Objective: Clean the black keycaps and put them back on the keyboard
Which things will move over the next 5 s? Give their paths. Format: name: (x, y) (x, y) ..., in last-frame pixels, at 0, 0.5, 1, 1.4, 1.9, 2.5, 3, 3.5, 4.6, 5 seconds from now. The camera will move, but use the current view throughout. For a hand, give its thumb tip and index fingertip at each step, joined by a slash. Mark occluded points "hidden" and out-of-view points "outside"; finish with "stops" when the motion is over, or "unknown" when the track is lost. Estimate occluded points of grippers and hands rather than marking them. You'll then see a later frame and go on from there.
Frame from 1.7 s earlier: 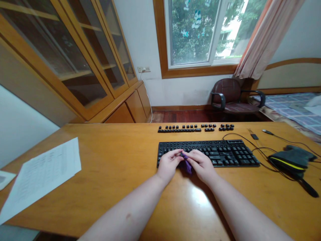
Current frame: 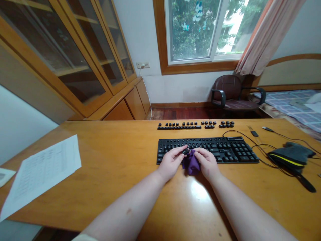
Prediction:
black keycap: (186, 151) (175, 145) (160, 144) stops
left hand: (184, 155)/(187, 146) (177, 149)/(176, 140) (160, 146)/(162, 142) stops

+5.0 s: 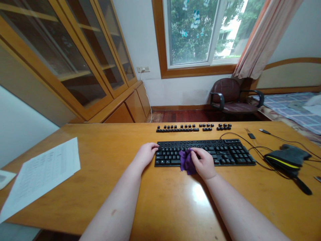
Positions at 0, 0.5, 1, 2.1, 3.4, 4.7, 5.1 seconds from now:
purple cloth: (187, 161) (187, 161) (187, 161) (187, 162) (186, 161) (186, 165) (184, 168)
black keycap: (157, 130) (157, 130) (157, 130) (157, 130) (179, 154) (182, 155) (182, 154)
left hand: (157, 149)/(159, 147) (157, 150)/(160, 148) (159, 149)/(159, 148) (155, 134)/(153, 130) (179, 158)/(178, 153) (182, 159)/(182, 153) (180, 158)/(181, 154)
right hand: (193, 153)/(189, 151) (193, 153)/(189, 151) (192, 153)/(189, 151) (192, 154)/(188, 152) (190, 153)/(186, 149) (187, 153)/(189, 153) (184, 158)/(183, 154)

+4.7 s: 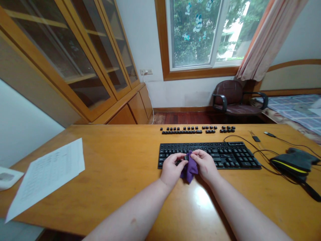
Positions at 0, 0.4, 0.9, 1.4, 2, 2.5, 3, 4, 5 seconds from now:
purple cloth: (190, 168) (188, 171) (188, 171) (191, 166) (185, 171) (184, 173) (188, 178) (187, 166) (191, 164)
black keycap: (186, 157) (186, 157) (184, 159) (184, 157) (184, 157) (185, 156) (185, 159) (183, 158) (162, 147)
left hand: (186, 162)/(186, 156) (184, 161)/(185, 157) (184, 162)/(185, 159) (184, 160)/(184, 154) (183, 158)/(184, 153) (183, 159)/(185, 153) (186, 163)/(187, 156) (184, 161)/(186, 156) (162, 148)/(163, 146)
right hand: (191, 156)/(192, 156) (187, 160)/(186, 156) (188, 160)/(187, 160) (195, 153)/(193, 154) (186, 162)/(184, 161) (188, 159)/(185, 158) (188, 161)/(186, 163) (188, 162)/(182, 158) (197, 154)/(192, 151)

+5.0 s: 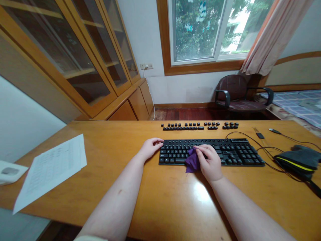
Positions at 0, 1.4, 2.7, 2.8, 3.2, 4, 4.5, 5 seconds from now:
purple cloth: (193, 161) (193, 161) (192, 162) (193, 162) (193, 162) (188, 166) stops
black keycap: (164, 129) (164, 129) (164, 129) (164, 129) (164, 128) (187, 153) stops
left hand: (163, 144)/(164, 142) (163, 145)/(163, 144) (157, 132)/(158, 129) (160, 130)/(161, 127) (163, 131)/(162, 130) (184, 156)/(184, 151) (186, 156)/(187, 152) (186, 156)/(188, 153)
right hand: (198, 151)/(194, 148) (199, 150)/(194, 148) (198, 150)/(193, 148) (198, 151)/(193, 148) (197, 151)/(193, 149) (192, 154)/(186, 150) (189, 153)/(189, 155) (189, 155)/(189, 156)

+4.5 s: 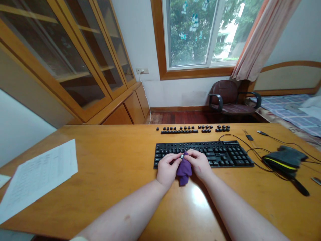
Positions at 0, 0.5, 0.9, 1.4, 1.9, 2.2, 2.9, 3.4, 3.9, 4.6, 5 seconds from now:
right hand: (184, 157)/(184, 159) (184, 158)/(184, 160) (184, 158)/(183, 157) (185, 157)/(185, 153) (182, 159)/(181, 156) (186, 155)/(185, 152) (184, 158)/(183, 157) (184, 157)/(183, 157) (182, 160)/(181, 159) (184, 155)/(187, 157) (184, 158)/(187, 157)

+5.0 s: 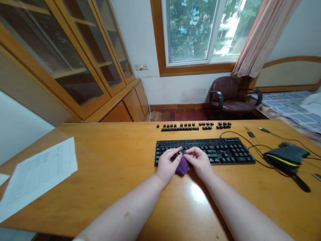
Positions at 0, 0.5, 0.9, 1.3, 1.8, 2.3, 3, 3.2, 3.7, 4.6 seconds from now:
purple cloth: (183, 165) (184, 164) (185, 164) (184, 164) (185, 164) (185, 163) (185, 164) (185, 165) (188, 167) (189, 158)
black keycap: (182, 152) (164, 139) (162, 143) (161, 145) stops
black keycap: (162, 129) (162, 129) (162, 129) (162, 129) (162, 129) (162, 129) (162, 129) (162, 129) (162, 129) (181, 148)
left hand: (180, 155)/(181, 148) (164, 141)/(163, 135) (161, 142)/(162, 140) (161, 146)/(162, 144) (161, 146)/(163, 144) (161, 144)/(160, 139) (161, 145)/(162, 136) (157, 137)/(158, 134) (163, 132)/(162, 129) (183, 150)/(182, 145)
right hand: (185, 155)/(188, 154) (187, 153)/(189, 153) (186, 153)/(188, 153) (186, 153)/(188, 153) (186, 153)/(188, 153) (186, 153)/(188, 153) (185, 153)/(187, 153) (186, 153)/(188, 153) (192, 156)/(186, 155) (195, 147)/(194, 145)

